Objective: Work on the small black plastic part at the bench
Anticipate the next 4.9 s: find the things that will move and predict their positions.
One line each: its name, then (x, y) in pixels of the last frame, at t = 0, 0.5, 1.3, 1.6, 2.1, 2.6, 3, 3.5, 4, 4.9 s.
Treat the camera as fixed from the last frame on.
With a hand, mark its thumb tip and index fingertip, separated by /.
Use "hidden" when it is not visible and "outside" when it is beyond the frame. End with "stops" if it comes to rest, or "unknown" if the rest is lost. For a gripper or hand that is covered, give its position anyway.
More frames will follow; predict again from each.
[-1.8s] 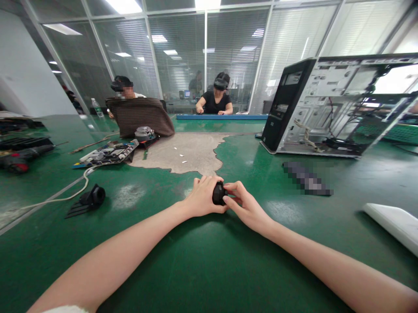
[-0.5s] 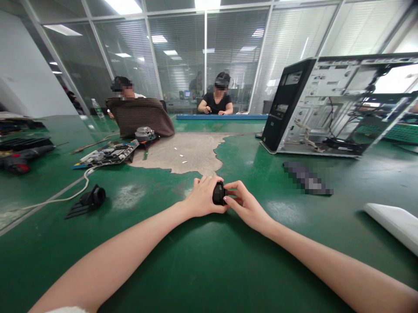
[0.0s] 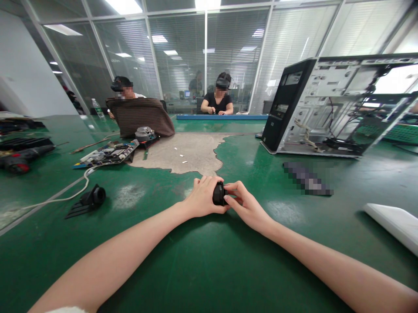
right hand: (227, 197)/(225, 193) (225, 200)/(225, 192) (227, 197)/(224, 189) (226, 200)/(223, 188) (227, 198)/(223, 185) (227, 199)/(223, 184) (227, 198)/(224, 189) (226, 199)/(223, 190) (226, 199)/(223, 189) (227, 199)/(223, 183)

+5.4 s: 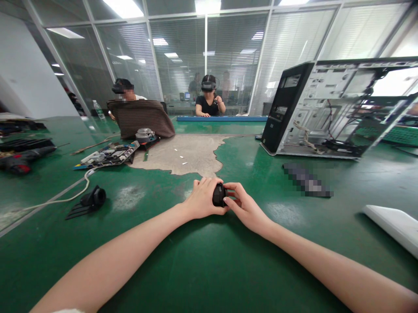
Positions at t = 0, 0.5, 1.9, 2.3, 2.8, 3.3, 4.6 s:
small black plastic part with round end: (219, 195) (219, 196) (219, 194) (211, 190) (87, 263) (107, 243) (216, 202)
left hand: (227, 209)/(224, 184) (227, 209)/(223, 184) (229, 208)/(224, 184) (224, 203)/(213, 186) unknown
right hand: (227, 199)/(223, 188) (227, 198)/(224, 191) (230, 195)/(224, 188) (229, 208)/(227, 192) (112, 308)/(114, 250) (107, 254)/(126, 228) (222, 206)/(224, 197)

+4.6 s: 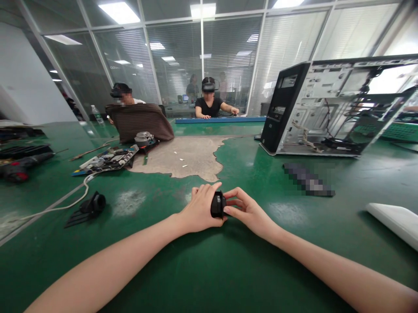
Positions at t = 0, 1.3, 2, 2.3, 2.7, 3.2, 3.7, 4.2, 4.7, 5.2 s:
left hand: (224, 220)/(223, 186) (222, 218)/(227, 196) stops

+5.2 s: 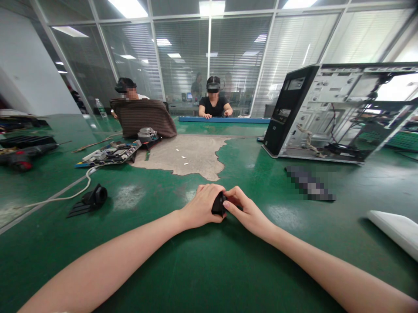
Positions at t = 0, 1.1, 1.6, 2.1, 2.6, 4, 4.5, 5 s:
left hand: (224, 215)/(226, 195) (215, 217)/(220, 195) (214, 215)/(220, 193) stops
right hand: (226, 203)/(225, 201) (218, 212)/(216, 200) (218, 209)/(215, 197) (218, 202)/(215, 192) (218, 200)/(216, 189) (220, 206)/(218, 196) stops

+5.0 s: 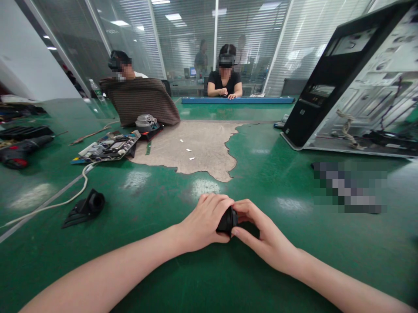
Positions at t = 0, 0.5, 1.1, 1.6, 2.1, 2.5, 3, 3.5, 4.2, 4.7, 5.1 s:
right hand: (236, 228)/(231, 214) (236, 228)/(231, 211) (237, 231)/(233, 214) (237, 230)/(233, 211) (238, 228)/(234, 213) (240, 232)/(237, 221) (240, 234)/(235, 219) (241, 233)/(235, 217) (240, 234)/(235, 217) (239, 231)/(233, 214) (239, 232)/(236, 218)

